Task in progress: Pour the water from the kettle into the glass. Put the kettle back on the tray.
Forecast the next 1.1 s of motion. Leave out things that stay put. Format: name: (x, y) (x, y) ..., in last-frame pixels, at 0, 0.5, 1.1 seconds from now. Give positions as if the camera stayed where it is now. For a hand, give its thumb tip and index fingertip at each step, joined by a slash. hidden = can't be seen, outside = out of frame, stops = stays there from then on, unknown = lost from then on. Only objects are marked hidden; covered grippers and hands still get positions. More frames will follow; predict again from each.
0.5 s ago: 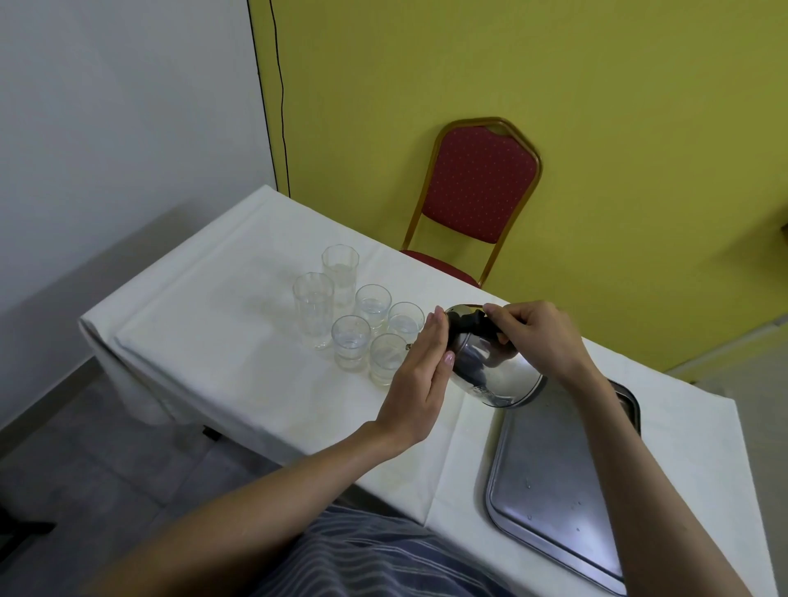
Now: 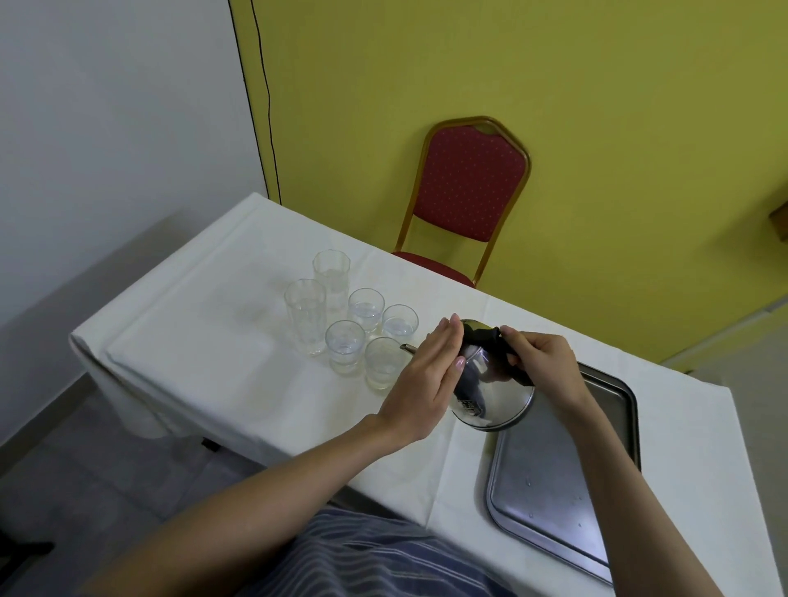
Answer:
steel kettle with black handle: (484, 379) (533, 392) (608, 426)
left hand: (458, 356)/(456, 315) (552, 370)/(568, 339) (625, 424)/(652, 405)
right hand: (502, 325)/(515, 364) (585, 387)/(581, 400) (638, 462)/(632, 464)

